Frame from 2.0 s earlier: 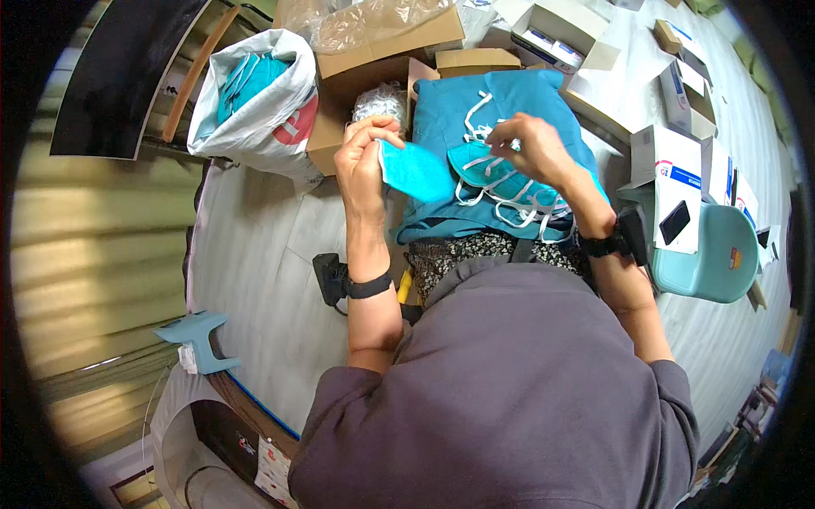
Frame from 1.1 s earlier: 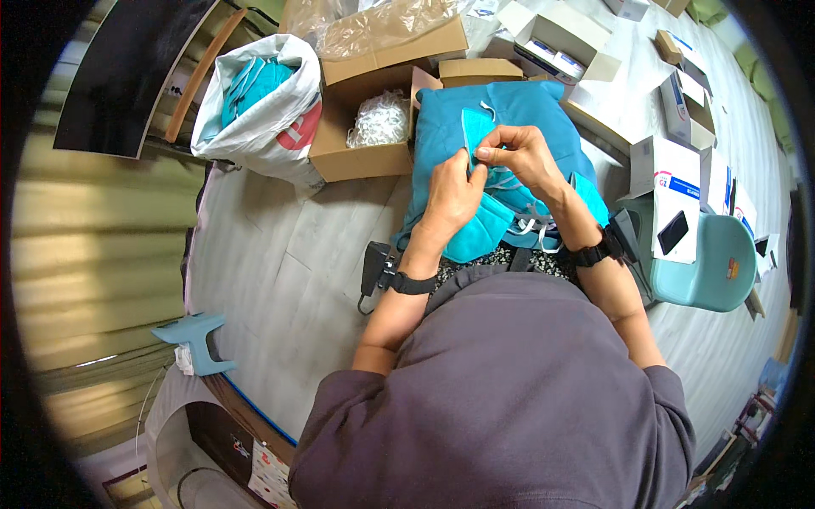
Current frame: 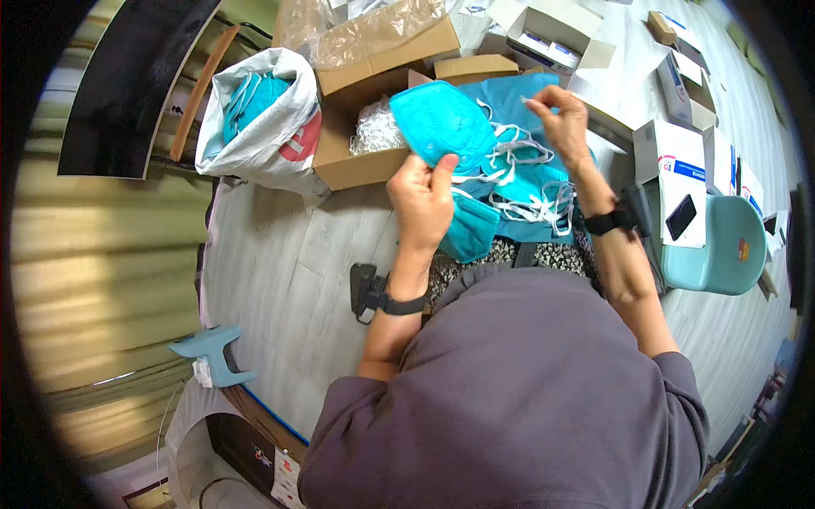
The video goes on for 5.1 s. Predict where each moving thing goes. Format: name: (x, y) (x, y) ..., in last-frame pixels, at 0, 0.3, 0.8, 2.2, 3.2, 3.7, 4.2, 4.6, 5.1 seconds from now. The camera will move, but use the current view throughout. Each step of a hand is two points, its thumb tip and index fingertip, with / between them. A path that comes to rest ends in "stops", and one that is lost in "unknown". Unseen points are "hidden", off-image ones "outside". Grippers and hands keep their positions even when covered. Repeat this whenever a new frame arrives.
stack of teal masks: (471, 227) (448, 226) (454, 214) (434, 219) (464, 232) (478, 217) (482, 219) (486, 221) (475, 212)
teal folded mask: (442, 125) (464, 124) (466, 129) (431, 118) hidden hidden hidden hidden hidden
teal folded mask: (528, 187) (528, 187) (528, 187) (528, 187) (480, 150) (461, 119) (465, 112) (464, 129) (437, 121)
left hand: (448, 151)/(449, 159) (446, 135)/(465, 164) (459, 144)/(455, 151) (422, 144)/(414, 138) (487, 170)/(474, 159) (458, 143)/(462, 145) (460, 148)/(454, 140) (470, 157)/(463, 161) (438, 140)/(432, 140)
right hand: (517, 110)/(522, 106) (492, 127)/(481, 99) (495, 108)/(503, 92) (513, 101)/(512, 79) (493, 131)/(481, 130) (475, 157)/(489, 146) (479, 145)/(484, 142) (476, 150)/(483, 146) (496, 114)/(498, 102)

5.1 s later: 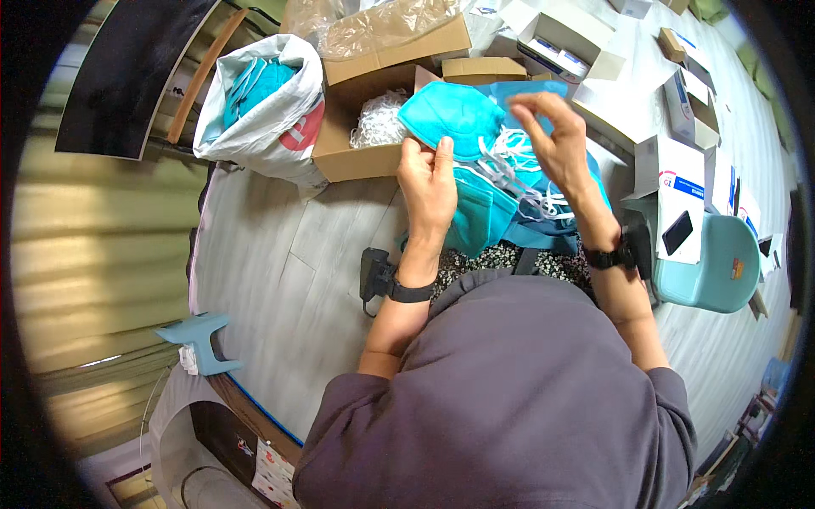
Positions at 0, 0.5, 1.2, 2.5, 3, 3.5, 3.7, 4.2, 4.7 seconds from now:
stack of teal masks: (480, 214) (484, 232) (471, 226) (473, 217) (434, 220) (472, 230) (500, 247) (503, 236) (502, 220)
teal folded mask: (451, 118) (455, 142) (486, 135) (451, 130) (436, 171) hidden hidden hidden hidden
teal folded mask: (599, 198) (599, 198) (599, 198) (599, 198) (599, 198) (591, 160) (564, 160) (523, 181) (483, 114)
left hand: (449, 138)/(442, 137) (476, 157)/(469, 141) (478, 149)/(477, 152) (435, 147)/(437, 148) (403, 155)/(420, 150) (475, 164)/(466, 191) (530, 178)/(513, 194) (510, 172)/(509, 179) (489, 152)/(486, 153)
right hand: (510, 117)/(513, 106) (527, 121)/(531, 115) (500, 123)/(504, 108) (496, 147)/(492, 145) (597, 151)/(582, 117) (602, 127)/(601, 129) (571, 120)/(570, 123) (503, 162)/(510, 158) (548, 101)/(553, 100)

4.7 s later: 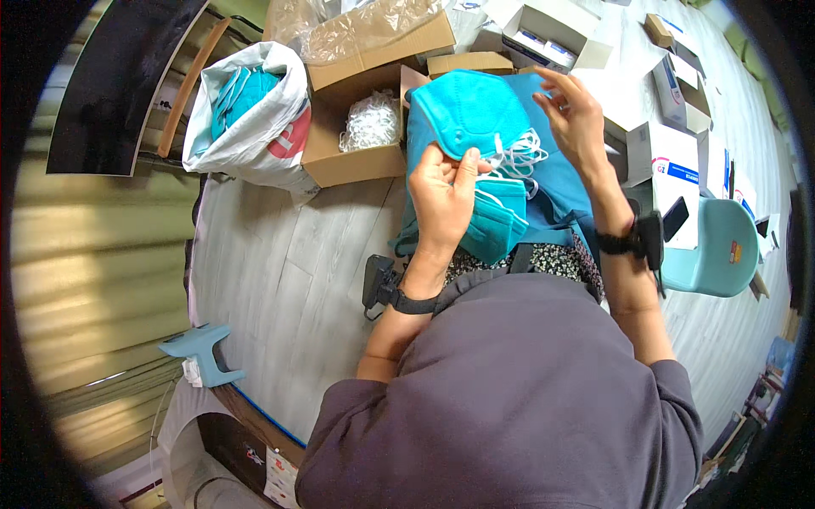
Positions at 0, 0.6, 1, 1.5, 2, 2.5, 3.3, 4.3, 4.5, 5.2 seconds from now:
stack of teal masks: (494, 219) (497, 219) (468, 218) (478, 234) (481, 247) (475, 231) (412, 206) (482, 226) (492, 231) (481, 240)
teal folded mask: (469, 113) (467, 120) (502, 148) (494, 194) (497, 166) (466, 132) (419, 184) hidden hidden hidden
teal folded mask: hidden hidden hidden hidden hidden hidden (506, 166) (488, 145) (487, 142) (512, 178)
left hand: (477, 151)/(475, 152) (474, 152)/(469, 148) (466, 163)/(473, 150) (479, 174)/(475, 168) (484, 180)/(469, 199) (462, 163)/(465, 164) (378, 147)/(396, 153) (478, 167)/(478, 174) (485, 174)/(472, 192) (491, 186)/(485, 194)
right hand: (535, 95)/(540, 93) (494, 147)/(497, 147) (535, 99)/(527, 86) (489, 167)/(489, 159) (523, 126)/(522, 124) (485, 177)/(486, 169) (535, 175)/(526, 165) (530, 156)/(529, 147) (492, 161)/(498, 158) (517, 147)/(511, 124)

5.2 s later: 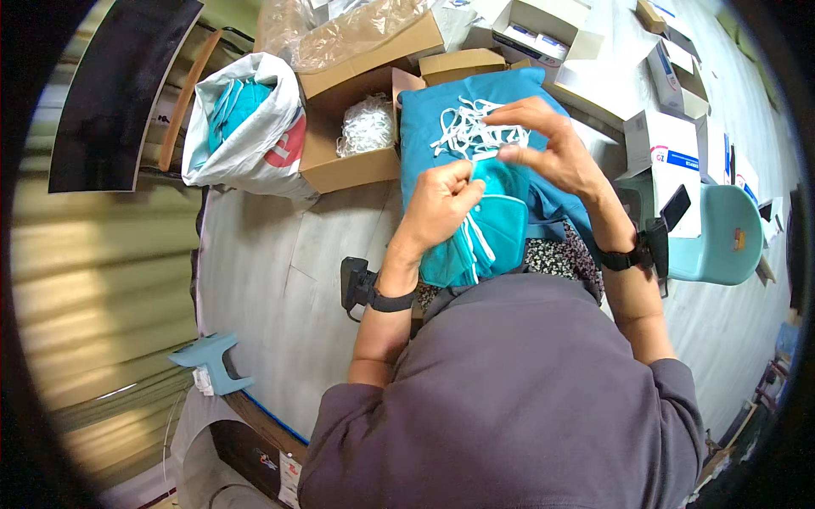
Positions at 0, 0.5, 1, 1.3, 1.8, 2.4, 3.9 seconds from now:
stack of teal masks: (474, 242) (460, 224) (480, 228) (469, 222) (455, 229) (470, 226) (461, 118)
teal folded mask: (500, 178) (518, 175) (521, 164) (504, 160) (511, 172) (468, 167) hidden
left hand: (481, 187)/(476, 196) (501, 189)/(491, 184) (486, 175)/(474, 179) (481, 171)/(475, 165) (496, 187)/(494, 183) (464, 167)/(460, 164) (451, 129)/(441, 109)
right hand: (505, 146)/(497, 123) (497, 134)/(507, 145) (566, 94)/(560, 98) (518, 154)/(532, 140) (508, 148)/(512, 152) (475, 165)/(483, 157) (487, 104)/(484, 86)

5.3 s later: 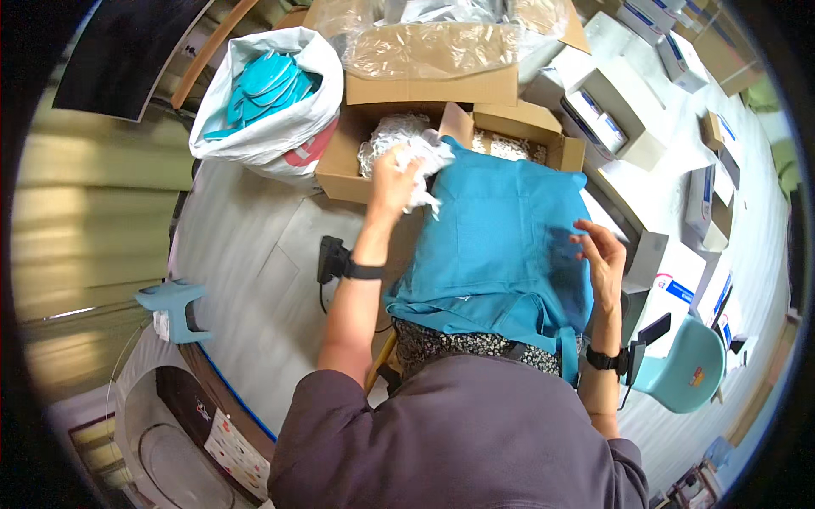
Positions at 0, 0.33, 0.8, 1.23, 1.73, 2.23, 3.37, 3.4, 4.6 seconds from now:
bunch of white elastic straps: (423, 162) (398, 148) stops
stack of white mask packets: hidden hidden (609, 123) (604, 130) (610, 135) (605, 132) (488, 279) stops
white mask packet: hidden hidden hidden hidden hidden hidden (494, 249) (493, 252) (509, 281)
left hand: (425, 166)/(424, 160) (409, 146)/(378, 118) (485, 238)/(488, 203) (475, 223)/(480, 202) (473, 223)/(476, 206) (477, 217)/(482, 200) (544, 367)/(559, 350) (545, 363)/(559, 347) (528, 285)/(516, 276)
right hand: (581, 237)/(576, 222) (580, 235)/(575, 225) (613, 171)/(609, 171) (601, 143)/(598, 140) (593, 141)/(594, 141) (618, 134)/(616, 132) (515, 256)/(515, 216) (520, 259)/(519, 220) (538, 273)/(541, 271)

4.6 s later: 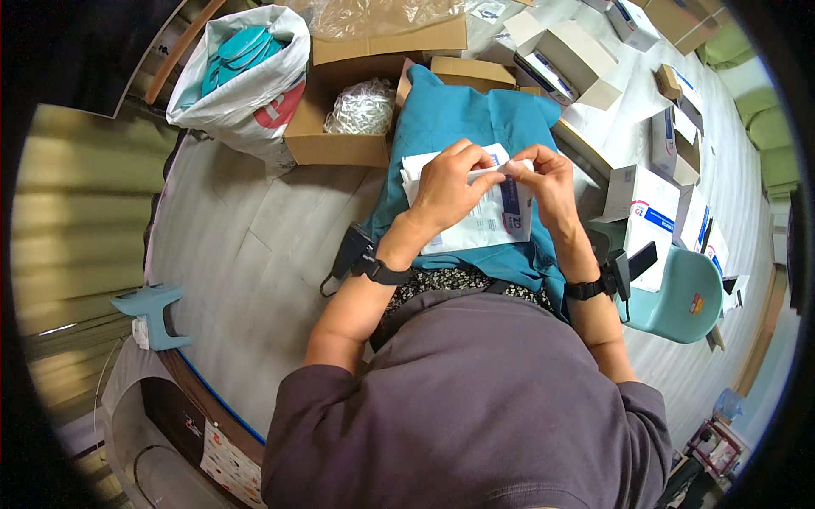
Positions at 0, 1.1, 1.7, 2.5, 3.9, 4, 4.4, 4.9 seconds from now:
white mask packet: (484, 219) (461, 200) (477, 230) (514, 265) (466, 216) (476, 213) (501, 247) (501, 247)
white mask packet: hidden hidden hidden (452, 174) (482, 161) (484, 162) (477, 168) (491, 179)
teal folded mask: hidden hidden hidden (521, 207) (449, 128) (454, 128) (442, 125) (442, 125)
left hand: (498, 179)/(483, 169) (472, 152)/(466, 145) (489, 177)/(482, 170) (498, 270)/(496, 269) (432, 103)/(422, 101) (449, 113)/(440, 102) (463, 180)/(461, 159) (488, 183)/(487, 177)
right hand: (505, 167)/(508, 167) (504, 175)/(514, 165) (502, 173)/(515, 164) (496, 162)/(505, 171) (504, 184)/(520, 163) (508, 187)/(517, 165) (506, 191)/(515, 154) (500, 185)/(507, 182)

